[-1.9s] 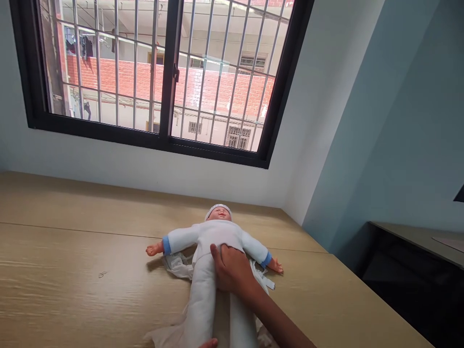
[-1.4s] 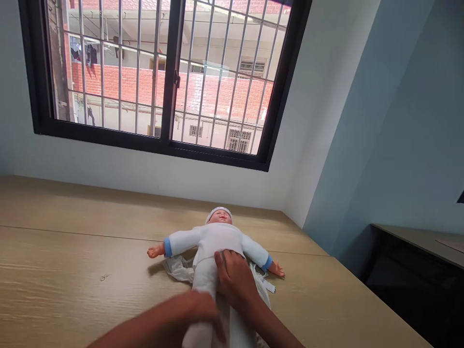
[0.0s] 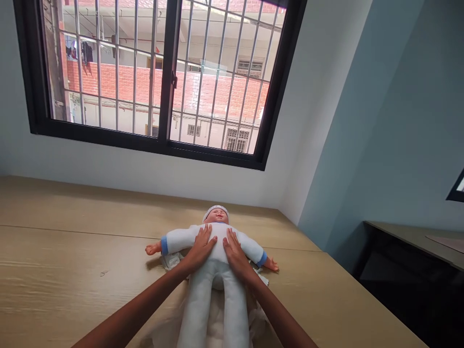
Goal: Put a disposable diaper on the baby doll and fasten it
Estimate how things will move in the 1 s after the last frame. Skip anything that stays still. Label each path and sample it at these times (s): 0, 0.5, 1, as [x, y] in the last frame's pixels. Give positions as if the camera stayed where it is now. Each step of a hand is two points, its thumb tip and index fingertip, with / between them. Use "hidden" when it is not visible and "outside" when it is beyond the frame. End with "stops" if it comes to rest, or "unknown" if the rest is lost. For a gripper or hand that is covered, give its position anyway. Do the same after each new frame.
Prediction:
left hand: [215, 238]/[210, 229] [206, 248]/[204, 237] [219, 288]/[210, 249]

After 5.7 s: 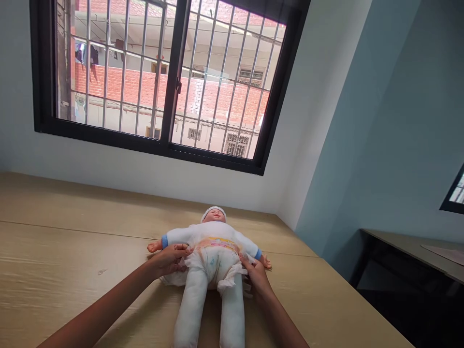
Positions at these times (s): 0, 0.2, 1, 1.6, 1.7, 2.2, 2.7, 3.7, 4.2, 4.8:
white disposable diaper: [215, 262] [215, 261] [208, 254] [204, 258] stops
left hand: [196, 251]/[188, 255] [193, 245]/[186, 247] [239, 269]/[242, 261] [237, 280]/[242, 279] [243, 286]/[243, 280] [254, 291]/[243, 278] [251, 290]/[251, 264] [250, 289]/[249, 271] [250, 287]/[246, 264] [248, 287]/[245, 276]
right hand: [240, 254]/[238, 257] [241, 254]/[241, 255] [255, 247]/[256, 244] [244, 278]/[247, 281] [249, 268]/[251, 274] [254, 262]/[257, 268] [252, 262]/[257, 268] [252, 264]/[256, 268] [252, 263]/[256, 268] [251, 260]/[255, 265]

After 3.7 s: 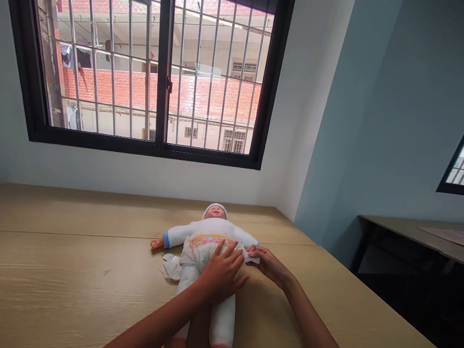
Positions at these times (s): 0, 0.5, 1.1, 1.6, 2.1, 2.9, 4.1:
left hand: [249, 278]/[248, 262] [248, 276]/[244, 256] [246, 276]/[243, 267] [246, 277]/[239, 278] [249, 280]/[240, 278] [249, 278]/[240, 254] [243, 274]/[236, 266]
right hand: [250, 255]/[254, 258] [249, 254]/[254, 259] [249, 252]/[253, 256] [248, 246]/[250, 250] [228, 242]/[233, 247] [236, 223]/[236, 226] [227, 242]/[225, 242]

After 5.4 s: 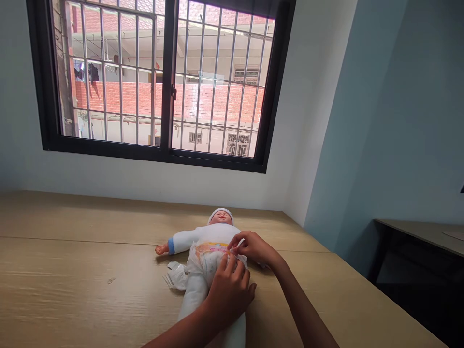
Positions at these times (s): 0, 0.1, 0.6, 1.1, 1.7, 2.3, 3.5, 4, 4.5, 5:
white disposable diaper: [210, 261] [210, 261] [210, 260] [222, 268] [215, 264] [208, 264] [229, 260] [230, 261] [217, 267] [217, 266]
left hand: [252, 283]/[245, 276] [252, 283]/[245, 276] [252, 282]/[246, 276] [219, 255]/[222, 255] [169, 284]/[176, 268] [178, 263]/[176, 259] [173, 255]/[181, 249] [181, 246]/[183, 248] [194, 249]/[195, 251] [205, 237]/[201, 239]
right hand: [236, 253]/[229, 252] [236, 253]/[230, 253] [234, 254]/[231, 254] [234, 252]/[231, 253] [229, 249]/[227, 244] [214, 248]/[213, 248] [201, 240]/[198, 235] [192, 249]/[193, 253] [198, 254]/[198, 235] [209, 257]/[207, 249]

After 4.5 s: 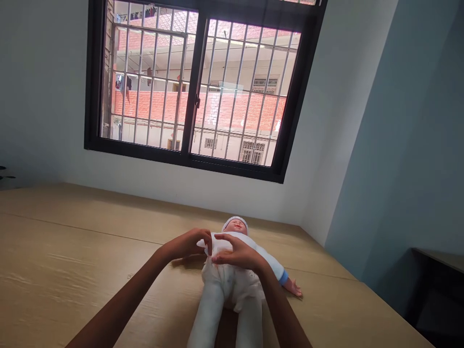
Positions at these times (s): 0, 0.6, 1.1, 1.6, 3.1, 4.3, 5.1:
left hand: [210, 256]/[210, 259] [221, 245]/[217, 247] [176, 285]/[179, 274] unknown
right hand: [214, 262]/[213, 242] [224, 266]/[221, 257] [224, 266]/[222, 256] [187, 293]/[184, 289] unknown

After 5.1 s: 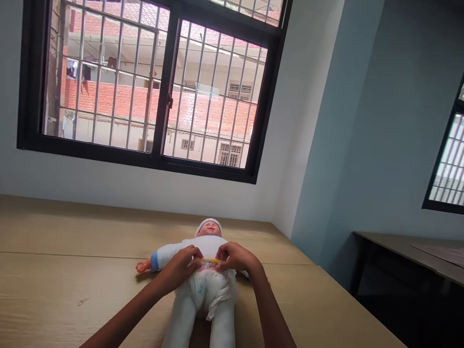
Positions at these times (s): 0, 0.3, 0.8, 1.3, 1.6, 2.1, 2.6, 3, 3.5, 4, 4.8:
white disposable diaper: [208, 283] [208, 284] [206, 283] [207, 285] [202, 294] stops
left hand: [201, 266]/[201, 266] [202, 265]/[201, 261] [206, 264]/[198, 264] [206, 265]/[205, 265] [199, 270]/[198, 270] [202, 267]/[196, 270] [198, 272]/[199, 265] [199, 274]/[199, 267] [197, 275]/[200, 268] [205, 271]/[205, 265] [209, 266]/[204, 267]

